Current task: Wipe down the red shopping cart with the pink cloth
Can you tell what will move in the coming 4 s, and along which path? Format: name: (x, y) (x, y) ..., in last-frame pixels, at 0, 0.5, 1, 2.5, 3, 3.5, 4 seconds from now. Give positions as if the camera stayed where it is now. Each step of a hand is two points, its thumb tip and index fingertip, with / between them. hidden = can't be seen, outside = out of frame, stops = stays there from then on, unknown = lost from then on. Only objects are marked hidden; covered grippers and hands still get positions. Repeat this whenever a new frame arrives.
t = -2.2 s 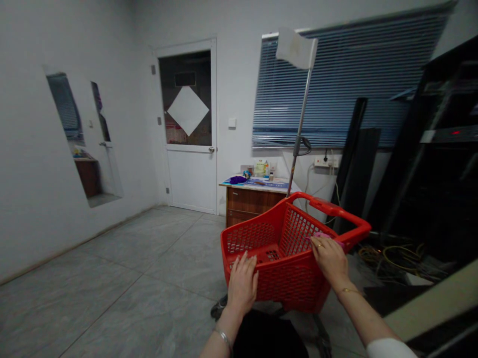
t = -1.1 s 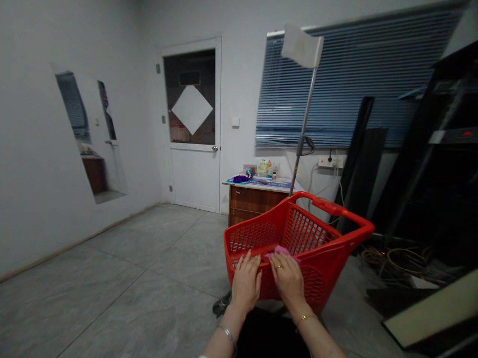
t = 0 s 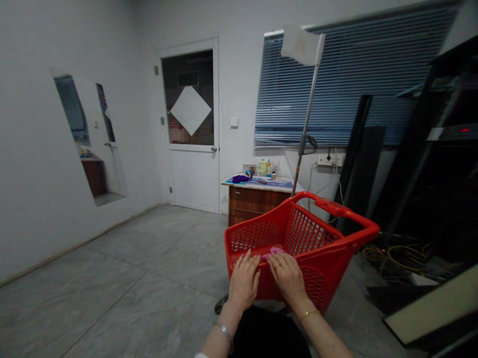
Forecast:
pink cloth: (275, 252) (335, 232) (282, 250) (332, 234) (286, 249) (339, 230) (284, 249)
right hand: (272, 263)/(266, 256) (330, 238)/(331, 236) (278, 261)/(272, 254) (326, 240)/(325, 236) (279, 261)/(274, 253) (334, 236)/(335, 234) (278, 261)/(273, 253)

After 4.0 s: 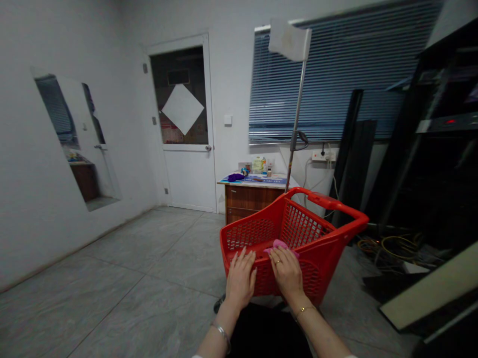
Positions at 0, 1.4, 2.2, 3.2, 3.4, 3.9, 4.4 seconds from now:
pink cloth: (279, 246) (330, 224) (293, 239) (286, 242) (318, 229) (280, 245) (327, 226)
right hand: (273, 258)/(268, 251) (325, 233)/(323, 228) (293, 250)/(288, 244) (284, 254)/(278, 249) (314, 237)/(311, 233) (277, 259)/(271, 251) (321, 233)/(319, 229)

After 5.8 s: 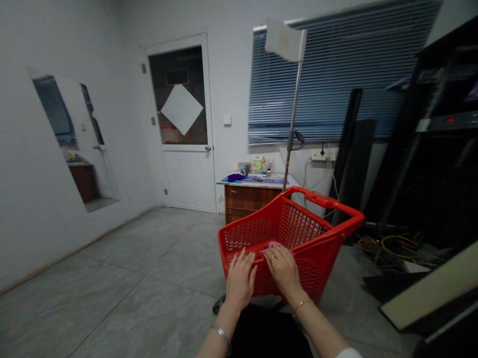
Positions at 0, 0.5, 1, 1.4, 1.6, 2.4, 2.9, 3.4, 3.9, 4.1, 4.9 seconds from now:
red shopping cart: (279, 251) (277, 252) (281, 254) (279, 252) (279, 252) (279, 251) (280, 251) (279, 247) (262, 245) (257, 244) (252, 245)
pink cloth: (273, 246) (306, 236) (320, 233) (323, 229) (330, 227) (330, 225) (329, 229) (326, 227) (294, 230) (285, 234) (276, 249)
left hand: (254, 268)/(257, 255) (250, 267)/(254, 255) (243, 263)/(250, 254) (238, 258)/(246, 251) (239, 257)/(246, 252) (245, 258)/(247, 254) (240, 251)/(243, 251) (235, 246)/(238, 248) (253, 243)/(254, 239) (282, 242)/(283, 236) (256, 239)/(259, 244)
right hand: (268, 255)/(264, 251) (302, 244)/(298, 239) (316, 242)/(313, 236) (321, 240)/(319, 234) (326, 238)/(324, 232) (324, 230)/(324, 230) (325, 234)/(326, 232) (321, 232)/(322, 231) (295, 231)/(298, 234) (290, 233)/(292, 236) (272, 242)/(283, 244)

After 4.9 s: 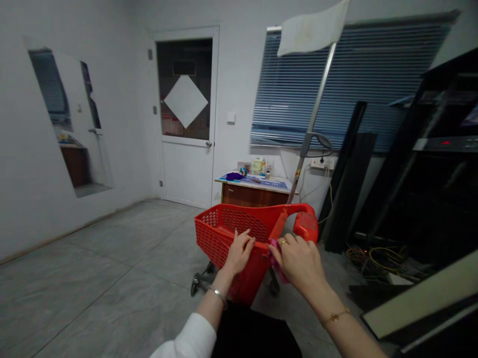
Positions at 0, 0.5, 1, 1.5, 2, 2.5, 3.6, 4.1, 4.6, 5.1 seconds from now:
red shopping cart: (250, 247) (253, 247) (255, 249) (258, 250) (266, 250) (266, 257) (273, 260) (276, 259) (276, 253) (276, 245)
pink cloth: (275, 253) (274, 270) (282, 256) (281, 254) (296, 248) (277, 240) (278, 243) (294, 241) (293, 229) (280, 221)
left hand: (254, 241)/(257, 246) (262, 247)/(271, 246) (262, 247)/(270, 251) (266, 249)/(272, 258) (246, 237)/(256, 250) (252, 240)/(254, 242) (261, 248)/(265, 238) (261, 244)/(266, 236) (254, 227)/(258, 223) (255, 217)/(255, 220)
right hand: (272, 245)/(282, 247) (274, 257)/(271, 251) (279, 265)/(274, 243) (287, 265)/(279, 255) (306, 266)/(298, 255) (278, 257)/(274, 247) (280, 257)/(275, 244) (295, 249)/(293, 240) (296, 234)/(295, 227) (281, 222)/(283, 211)

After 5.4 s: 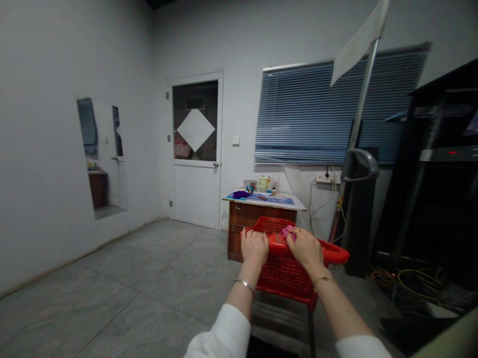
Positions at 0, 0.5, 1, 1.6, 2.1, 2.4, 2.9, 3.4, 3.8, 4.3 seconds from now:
pink cloth: (288, 233) (305, 234) (287, 232) (284, 230) (279, 230) (304, 233) (283, 231) (283, 231) (310, 234) (293, 230)
left hand: (264, 234)/(264, 238) (268, 235)/(270, 230) stops
right hand: (289, 233)/(288, 231) (304, 234)/(303, 232) (288, 236)/(287, 228) (285, 235)/(284, 228) (278, 233)/(278, 227) (304, 235)/(304, 229) (282, 235)/(282, 228) (284, 235)/(284, 228) (309, 236)/(309, 230) (296, 237)/(294, 229)

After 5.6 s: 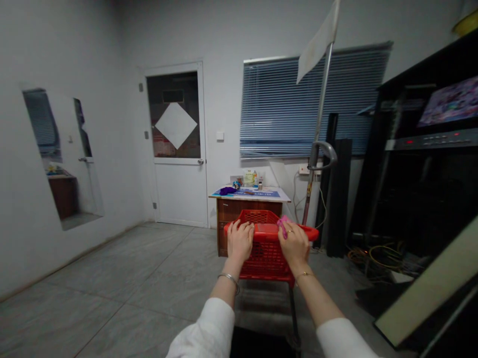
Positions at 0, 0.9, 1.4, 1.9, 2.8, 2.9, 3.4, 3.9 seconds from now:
pink cloth: (283, 225) (278, 224) (305, 227) (261, 224) (263, 223) (266, 224) (303, 224) (279, 224)
right hand: (283, 229)/(282, 222) (275, 229)/(275, 223) (304, 230)/(303, 223) (261, 232)/(260, 224) (263, 231)/(262, 224) (264, 232)/(263, 224) (302, 228)/(302, 223) (283, 230)/(281, 222)

